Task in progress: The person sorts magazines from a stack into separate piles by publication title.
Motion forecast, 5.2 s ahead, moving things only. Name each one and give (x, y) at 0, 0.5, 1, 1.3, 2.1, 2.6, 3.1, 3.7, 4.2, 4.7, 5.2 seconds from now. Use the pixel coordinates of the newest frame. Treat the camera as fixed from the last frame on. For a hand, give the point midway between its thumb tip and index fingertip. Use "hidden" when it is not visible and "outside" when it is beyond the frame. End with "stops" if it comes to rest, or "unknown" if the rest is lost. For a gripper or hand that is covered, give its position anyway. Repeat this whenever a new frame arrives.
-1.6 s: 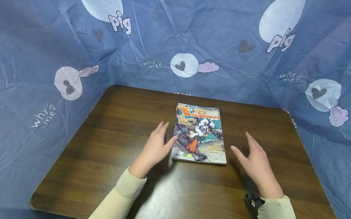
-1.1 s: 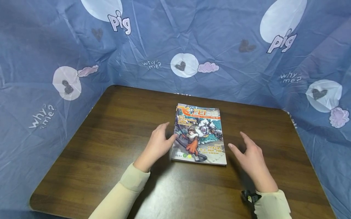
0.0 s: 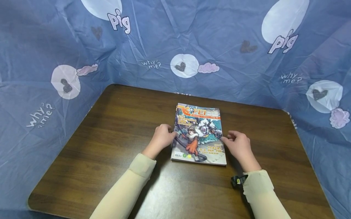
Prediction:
orange-titled fantasy illustration magazine: (199, 133) (199, 133) (199, 132) (200, 132) (201, 131) (208, 129) (222, 130) (242, 129) (254, 130) (259, 131) (257, 132)
left hand: (172, 130) (174, 131) (174, 131) (177, 129) (178, 129) (184, 128) (198, 128) (216, 126) (227, 127) (232, 128) unknown
right hand: (222, 133) (219, 134) (217, 137) (217, 137) (218, 137) (224, 134) (237, 134) (256, 133) (269, 133) (275, 134) (272, 134)

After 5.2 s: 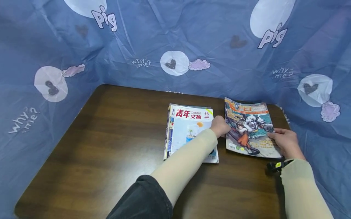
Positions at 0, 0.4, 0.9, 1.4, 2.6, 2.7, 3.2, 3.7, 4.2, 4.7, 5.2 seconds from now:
right hand: (265, 130) (265, 131) (264, 133) (266, 132) (254, 115) (252, 114) (245, 115) (237, 117) (231, 121) (224, 125) (220, 128)

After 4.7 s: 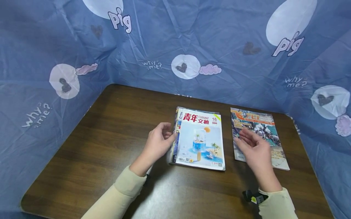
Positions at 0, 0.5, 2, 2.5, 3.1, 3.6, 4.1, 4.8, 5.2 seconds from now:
white magazine with red title and blue popsicle: (201, 137) (201, 137) (201, 138) (200, 138) (202, 137) (203, 138) (203, 135) (197, 129) (186, 128)
left hand: (172, 129) (173, 131) (181, 127) (181, 127) (183, 128) (185, 133) (185, 130) (178, 125) (168, 124)
right hand: (234, 131) (229, 134) (222, 138) (218, 139) (219, 140) (219, 140) (220, 139) (212, 134) (202, 132)

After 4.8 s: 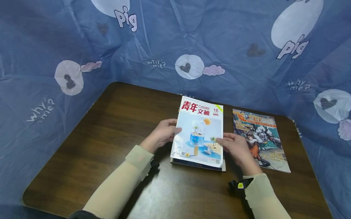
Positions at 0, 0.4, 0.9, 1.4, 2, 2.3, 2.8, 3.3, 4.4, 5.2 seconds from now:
white magazine with red title and blue popsicle: (200, 130) (188, 128) (172, 123) (154, 118) (143, 112) (141, 112) (139, 111) (139, 112) stops
left hand: (180, 125) (170, 124) (154, 120) (139, 116) (127, 110) (126, 109) (124, 109) (122, 109) (120, 109) (146, 106)
right hand: (214, 135) (204, 133) (187, 128) (170, 123) (158, 118) (156, 117) (153, 117) (152, 119) (154, 117) (164, 111)

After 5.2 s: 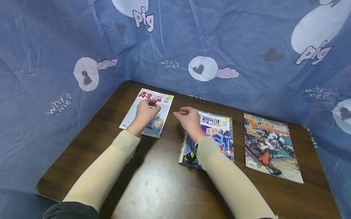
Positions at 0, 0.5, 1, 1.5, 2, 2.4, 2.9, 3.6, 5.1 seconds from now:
left hand: (157, 105) (172, 111) (179, 117) (183, 124) (184, 125) (185, 122) (187, 116) (188, 115) (193, 117)
right hand: (175, 111) (190, 113) (211, 123) (225, 133) (229, 139) (229, 144) (231, 152) (228, 153) (226, 152)

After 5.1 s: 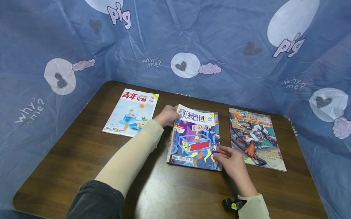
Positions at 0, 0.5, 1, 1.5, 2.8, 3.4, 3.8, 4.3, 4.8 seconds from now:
purple magazine with colorful robot cover: (195, 136) (196, 136) (196, 135) (187, 138) (143, 161) (127, 179) stops
left hand: (179, 114) (178, 114) (179, 112) (170, 115) (134, 132) (122, 144) (122, 146) (121, 145) (118, 140)
right hand: (213, 147) (213, 146) (212, 145) (203, 151) (162, 176) (148, 190) (148, 191) (147, 190) (150, 194)

